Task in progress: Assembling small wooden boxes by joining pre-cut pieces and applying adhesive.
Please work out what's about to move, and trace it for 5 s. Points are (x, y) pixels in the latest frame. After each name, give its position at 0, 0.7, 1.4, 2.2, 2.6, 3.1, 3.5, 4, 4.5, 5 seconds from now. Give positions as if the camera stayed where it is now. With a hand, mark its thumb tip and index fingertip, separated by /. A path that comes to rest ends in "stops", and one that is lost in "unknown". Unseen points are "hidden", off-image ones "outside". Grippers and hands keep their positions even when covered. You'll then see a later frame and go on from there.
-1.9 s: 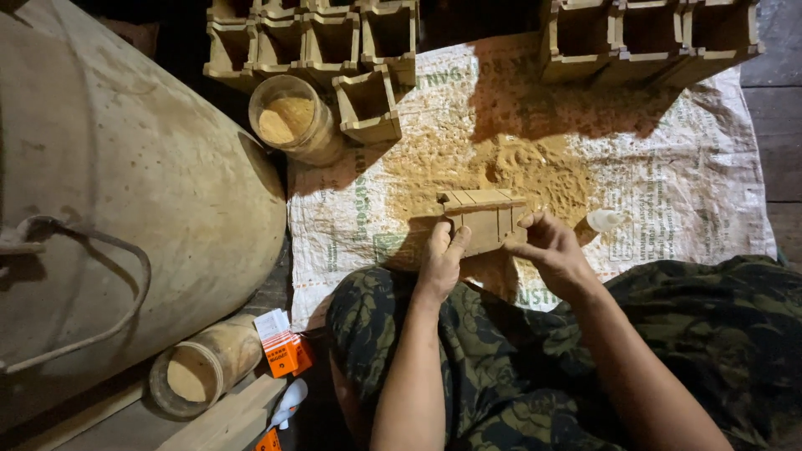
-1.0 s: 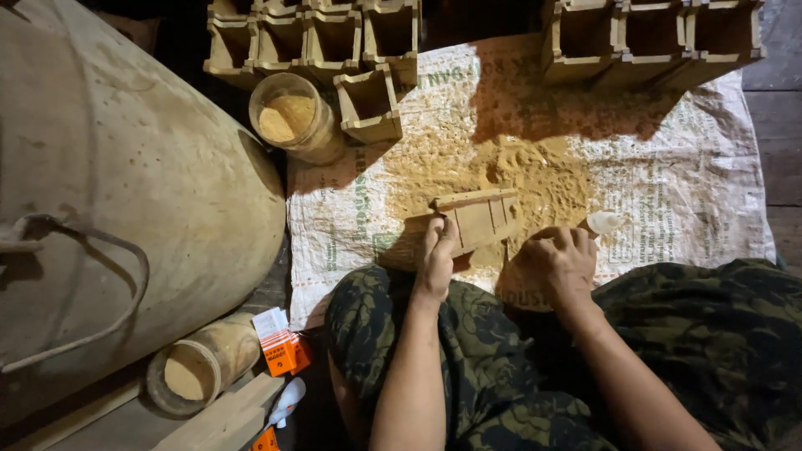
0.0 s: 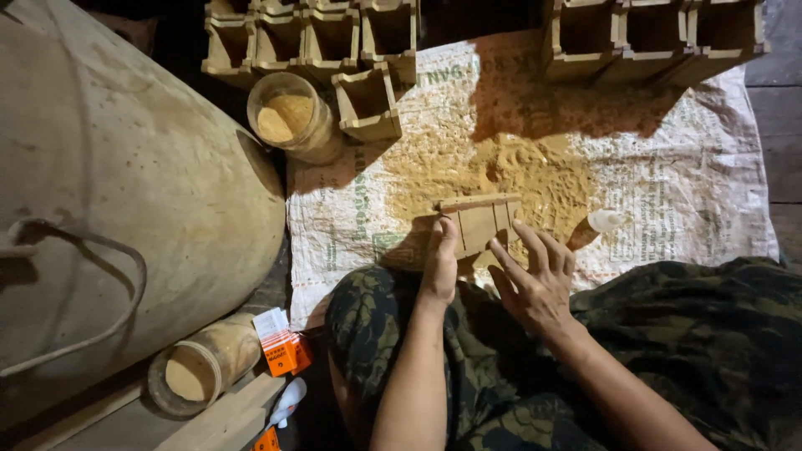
small grooved wooden box: (480, 223) (484, 224) (487, 223) (496, 226) (493, 223) (497, 225) (476, 201) (484, 210) (495, 216) (506, 215)
left hand: (447, 220)/(444, 212) (441, 214)/(444, 205) (439, 226)/(443, 213) (462, 213)/(464, 195) (452, 220)/(457, 201) (460, 217)/(462, 202) (429, 213)/(437, 197) (437, 219)/(450, 203) (453, 207)/(468, 189) (461, 217)/(478, 217)
right hand: (495, 264)/(492, 244) (512, 262)/(510, 255) (520, 253)/(531, 249) (489, 265)/(490, 244) (506, 264)/(509, 243) (502, 268)/(499, 249) (542, 234)/(545, 222) (542, 234)/(543, 234) (491, 253)/(486, 243) (477, 267)/(478, 239)

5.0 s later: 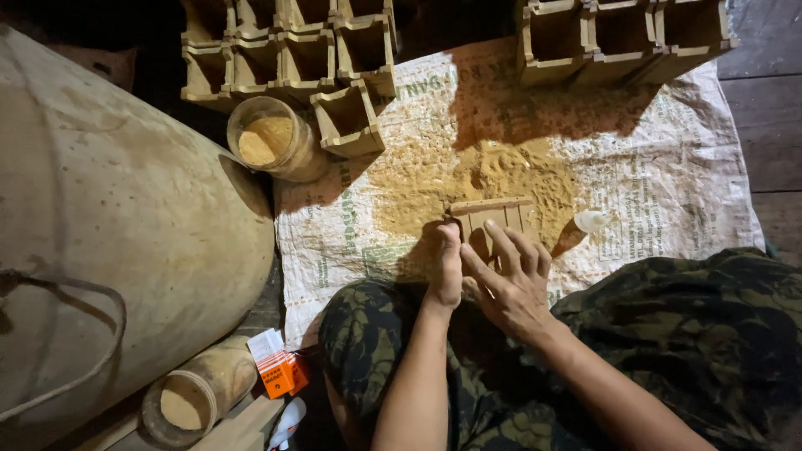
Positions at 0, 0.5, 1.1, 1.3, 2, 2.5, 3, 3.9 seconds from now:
small grooved wooden box: (491, 223) (484, 227) (489, 230) (489, 233) (475, 228) (481, 230) (485, 230) (487, 233)
left hand: (447, 228)/(465, 226) (448, 228)/(465, 238) (451, 226)/(482, 215) (457, 232)/(477, 206) (413, 236)/(432, 216) (423, 234)/(439, 216) (430, 231)/(446, 213) (437, 236)/(452, 217)
right hand: (464, 278)/(462, 250) (485, 261)/(487, 232) (478, 246)/(497, 198) (476, 248)/(495, 203) (525, 264)/(526, 244) (523, 241)/(529, 241) (519, 245)/(534, 230) (507, 262)/(530, 227)

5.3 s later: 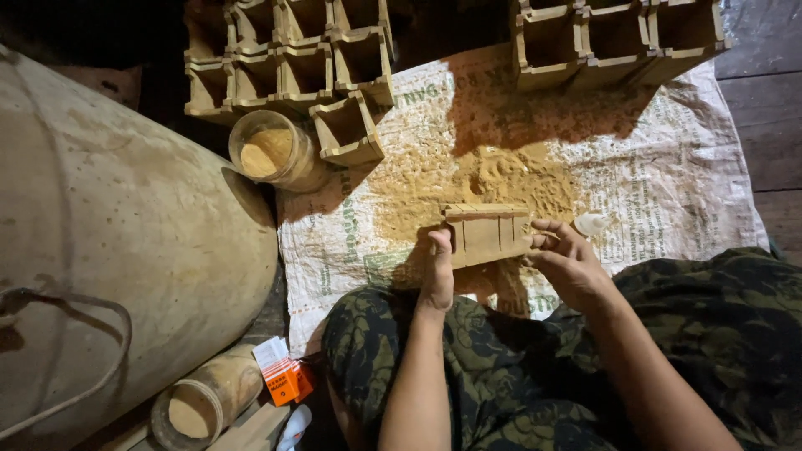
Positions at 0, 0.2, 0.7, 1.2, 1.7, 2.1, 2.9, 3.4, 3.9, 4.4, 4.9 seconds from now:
left hand: (437, 235)/(447, 222) (435, 235)/(444, 221) (456, 230)/(463, 212) (429, 238)/(440, 217) (432, 235)/(444, 210) (446, 239)/(462, 211) (450, 239)/(459, 217) (445, 239)/(462, 222) (424, 241)/(443, 217) (422, 235)/(441, 205) (427, 240)/(444, 215)
right hand: (530, 255)/(537, 222) (529, 250)/(539, 222) (503, 253)/(537, 218) (507, 248)/(549, 208) (526, 272)/(529, 258) (487, 262)/(487, 260) (482, 260)/(495, 237) (477, 255)/(492, 239) (546, 236)/(549, 247) (522, 251)/(521, 255) (504, 260)/(492, 244)

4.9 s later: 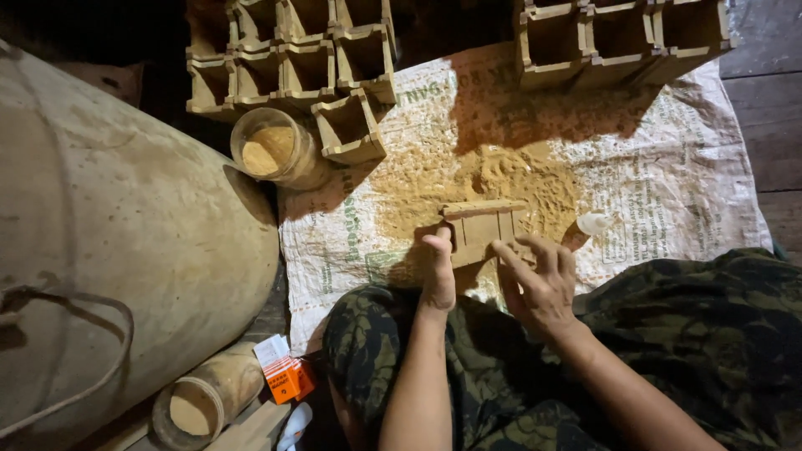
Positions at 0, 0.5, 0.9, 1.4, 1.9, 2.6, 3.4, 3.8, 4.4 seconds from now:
left hand: (428, 239)/(445, 214) (425, 239)/(441, 214) (430, 234)/(452, 204) (435, 237)/(459, 207) (425, 239)/(439, 217) (424, 245)/(441, 224) (436, 237)/(455, 211) (426, 236)/(446, 206) (424, 233)/(440, 203)
right hand: (505, 260)/(494, 245) (504, 274)/(480, 262) (499, 270)/(490, 240) (493, 283)/(472, 267) (536, 258)/(530, 245) (523, 248)/(528, 247) (530, 248)/(539, 226) (520, 264)/(534, 229) (493, 282)/(489, 267)

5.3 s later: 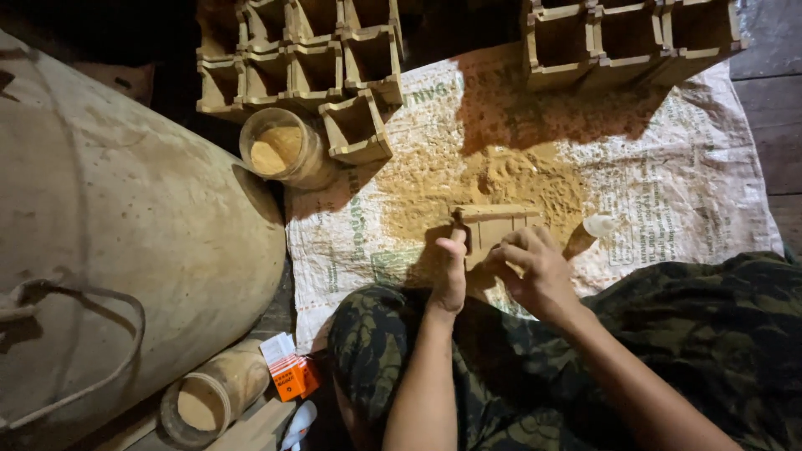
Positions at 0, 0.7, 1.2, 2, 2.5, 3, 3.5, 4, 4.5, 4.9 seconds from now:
small white glue bottle: (598, 227) (598, 227) (598, 227) (607, 234) (514, 275) (499, 283) stops
left hand: (443, 236)/(465, 210) (443, 240)/(471, 234) (440, 245)/(467, 232) (422, 252)/(446, 228) (421, 241)/(448, 217) (422, 241)/(450, 209) (422, 238)/(458, 212) (426, 244)/(455, 218) (423, 242)/(459, 208) (424, 241)/(457, 208)
right hand: (492, 265)/(494, 268) (479, 260)/(488, 246) (500, 236)/(513, 237) (594, 230)/(603, 229) (512, 283)/(518, 268) (505, 287)/(501, 279) (505, 289)/(496, 277) stops

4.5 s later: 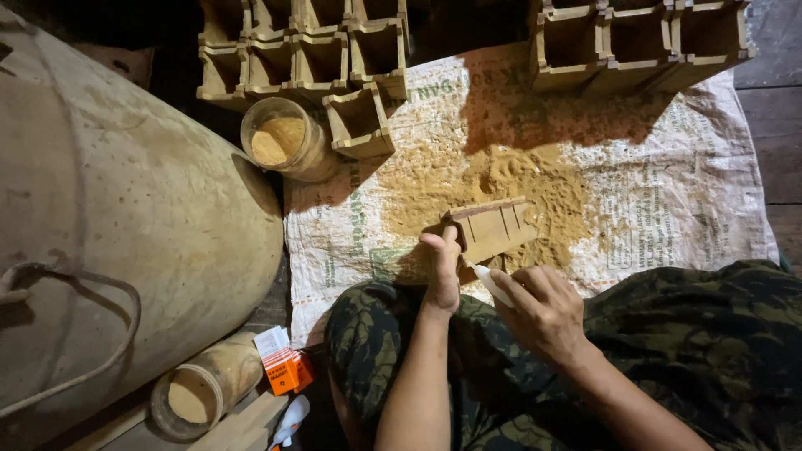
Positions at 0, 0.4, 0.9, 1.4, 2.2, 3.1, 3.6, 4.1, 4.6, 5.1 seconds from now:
small grooved wooden box: (491, 228) (492, 228) (492, 229) (489, 231) (490, 232) (488, 232) (489, 233) (482, 233) (431, 218) (449, 213)
small white glue bottle: (494, 284) (497, 283) (505, 281) (516, 277) (529, 273) (544, 267) (550, 265) (574, 250) (604, 232) (623, 214)
left hand: (424, 238)/(461, 206) (425, 237)/(458, 206) (431, 239)/(470, 223) (430, 238)/(454, 222) (428, 238)/(461, 207) (425, 242)/(454, 218) (425, 239)/(460, 207) (421, 244)/(453, 211) (430, 256)/(430, 233) (462, 255)/(443, 259)
right hand: (501, 294)/(494, 278) (502, 294)/(498, 279) (511, 290)/(507, 277) (518, 282)/(519, 273) (530, 273)/(533, 269) (543, 265)/(547, 266) (548, 260)/(551, 263) (567, 254)/(580, 248) (587, 242)/(608, 236) (626, 216)/(628, 219)

